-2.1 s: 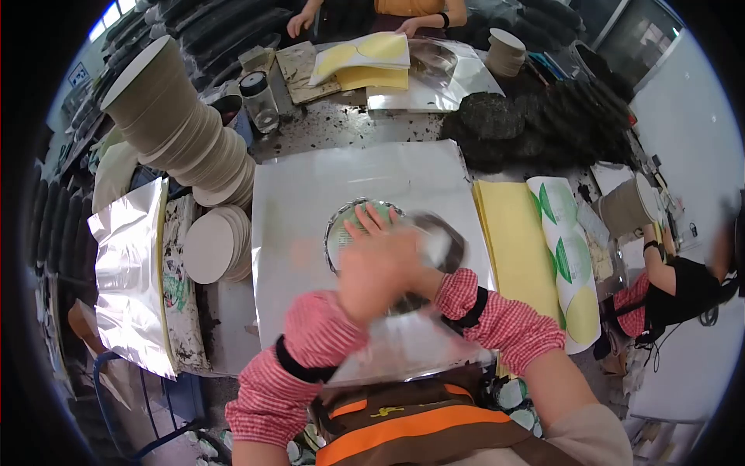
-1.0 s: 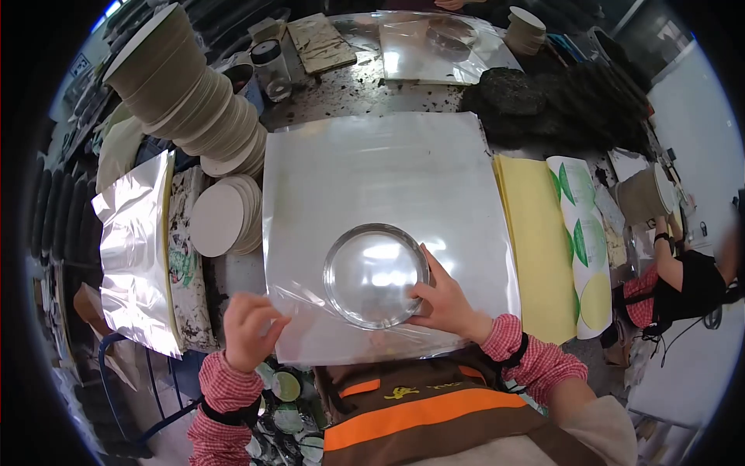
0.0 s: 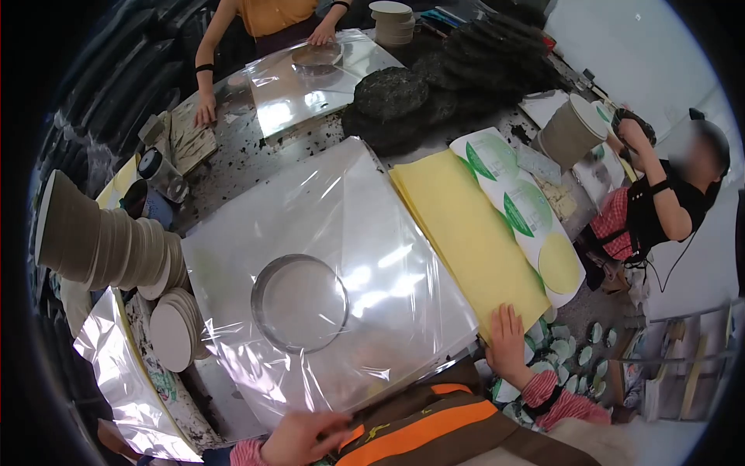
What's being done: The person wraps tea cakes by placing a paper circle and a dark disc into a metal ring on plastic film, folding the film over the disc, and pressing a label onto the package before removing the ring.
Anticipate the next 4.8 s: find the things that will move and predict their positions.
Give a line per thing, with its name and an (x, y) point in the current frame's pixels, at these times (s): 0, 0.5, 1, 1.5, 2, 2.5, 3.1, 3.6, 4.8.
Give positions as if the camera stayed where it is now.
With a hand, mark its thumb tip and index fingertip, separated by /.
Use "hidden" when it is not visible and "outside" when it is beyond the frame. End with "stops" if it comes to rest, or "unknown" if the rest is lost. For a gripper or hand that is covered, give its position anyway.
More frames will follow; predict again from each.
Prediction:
bunch of yellow backing sheets: (468, 239) (468, 239) (458, 194) (453, 252) (238, 92) (221, 121) stops
paper circle: (170, 337) (170, 337) (170, 337) (170, 337) (170, 337) (174, 323) (290, 289) (306, 309) hidden
dark tea disc: (390, 93) (390, 93) (390, 93) (390, 93) (390, 93) (386, 94) (370, 162) (335, 174) (299, 309)
left hand: (345, 432)/(343, 420) (503, 262)/(504, 262) (507, 257)/(499, 240) (379, 232)/(376, 186) (236, 154)/(227, 144) (172, 317)/(160, 304) (283, 345)/(285, 334) (336, 325)/(323, 280) (298, 346)/(273, 281)
right hand: (489, 346)/(494, 314) (544, 307)/(544, 299) (532, 242)/(527, 231) (504, 234)/(507, 201) (464, 180)/(468, 149) (404, 107)/(397, 94) (415, 184)/(415, 170) (384, 176)/(370, 161) (313, 335)/(277, 282)

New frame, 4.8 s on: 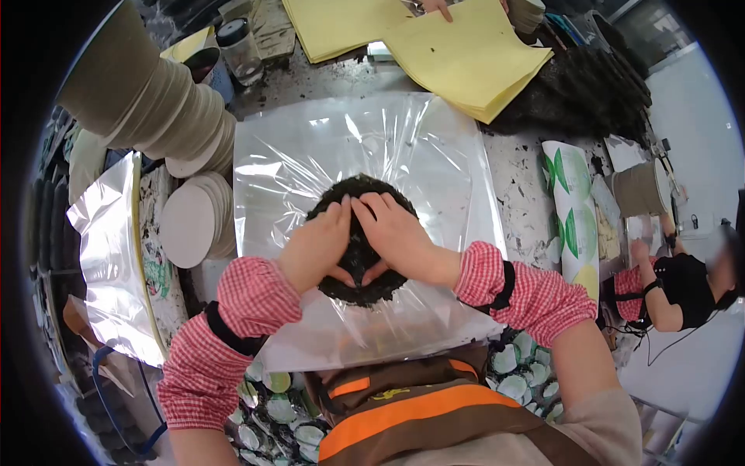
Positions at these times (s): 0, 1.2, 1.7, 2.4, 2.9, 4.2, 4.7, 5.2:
metal ring: (362, 241) (362, 241) (362, 241) (362, 241) (362, 241) (362, 241) (362, 241) (423, 262)
clear plastic film sheet: (363, 233) (363, 233) (365, 229) (364, 215) (363, 239) (363, 246) (363, 246) (367, 240)
round green label: hidden (585, 233) (585, 233) (585, 233) (585, 233) (568, 231) (384, 247) (371, 239)
left hand: (344, 280)/(347, 201) (348, 394)/(347, 385) (365, 272)/(353, 251) (380, 259)/(347, 203) (358, 250)/(354, 224) (393, 264)/(378, 211) (391, 276)/(393, 240) (369, 282)/(379, 244)
right hand: (367, 273)/(354, 204) (495, 265)/(494, 228) (479, 261)/(479, 240) (388, 244)/(386, 213) (364, 236)/(372, 235) (550, 258)/(563, 245) (392, 236)/(386, 191) (346, 283)/(334, 228)

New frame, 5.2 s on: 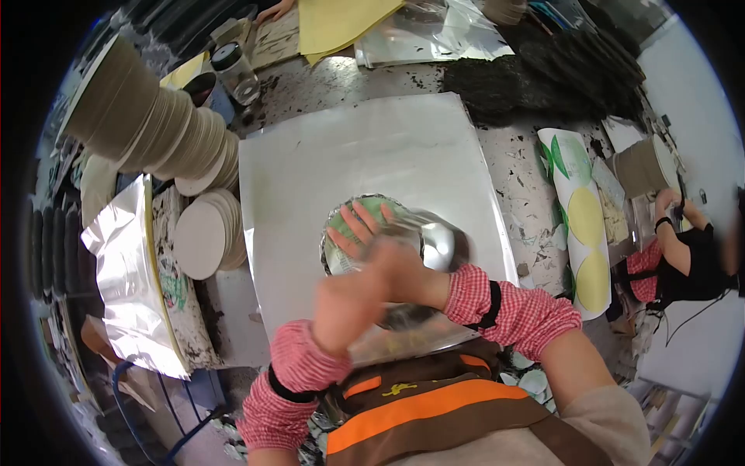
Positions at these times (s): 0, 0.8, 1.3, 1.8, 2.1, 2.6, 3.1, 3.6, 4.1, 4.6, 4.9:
metal ring: (421, 256) (370, 281) (373, 273) (334, 293) (358, 231) stops
clear plastic film sheet: (372, 216) (372, 216) (374, 236) (371, 235) stops
paper circle: (199, 239) (199, 239) (199, 239) (199, 239) (199, 239) (202, 235) (361, 227) hidden hidden hidden hidden
dark tea disc: hidden hidden hidden hidden (481, 85) (487, 80) (449, 75) (354, 222) (362, 225) (360, 232) (358, 234)
left hand: (370, 279)/(375, 241) (301, 335)/(297, 321) (298, 359)/(285, 349) (282, 338)/(284, 338) (214, 252)/(212, 240) (223, 255)/(213, 238) (386, 259)/(393, 211) (329, 221)/(325, 190) (327, 225)/(321, 196) (338, 240)/(336, 212) (344, 291)/(337, 264)
right hand: (351, 283)/(335, 231) (372, 321)/(357, 285) (401, 318)/(402, 289) (378, 330)/(363, 299) (449, 355)/(430, 349) (502, 98)/(495, 76) (472, 87)/(447, 79) (390, 177)/(387, 164) (354, 256)/(344, 205) (361, 264)/(346, 209) (405, 223)/(404, 198)

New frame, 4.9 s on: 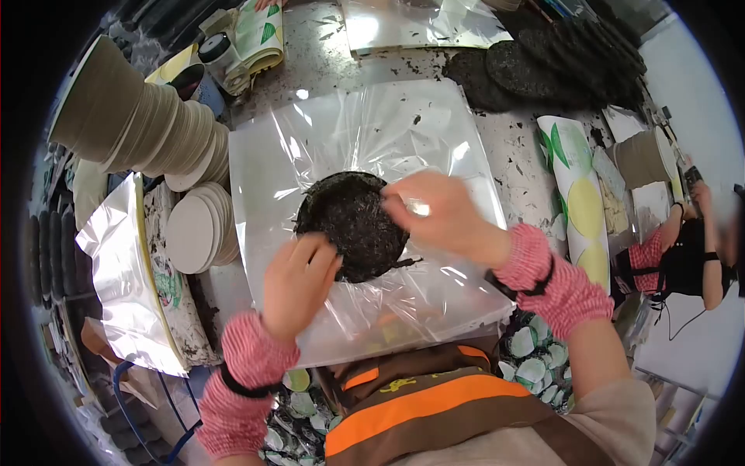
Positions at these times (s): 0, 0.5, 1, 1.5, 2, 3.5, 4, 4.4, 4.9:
clear plastic film sheet: (363, 224) (363, 224) (340, 193) (351, 189) (352, 226) stops
round green label: (568, 147) (568, 147) (568, 147) (568, 147) (568, 147) (566, 145) (567, 83) (350, 223) (352, 220)
left hand: (337, 285)/(330, 258) (350, 360)/(336, 324) (361, 244)/(344, 220) (369, 228)/(356, 195) (366, 235)/(345, 208) (366, 233)/(359, 198) (367, 226)/(357, 192) (368, 247)/(368, 209) (323, 225)/(315, 199)
right hand: (399, 214)/(399, 188) (502, 234)/(503, 210) (368, 232)/(378, 179) (402, 169)/(392, 155) (354, 215)/(356, 213) (558, 140)/(563, 146) (550, 147)/(553, 124) (358, 262)/(358, 193) (331, 261)/(313, 211)

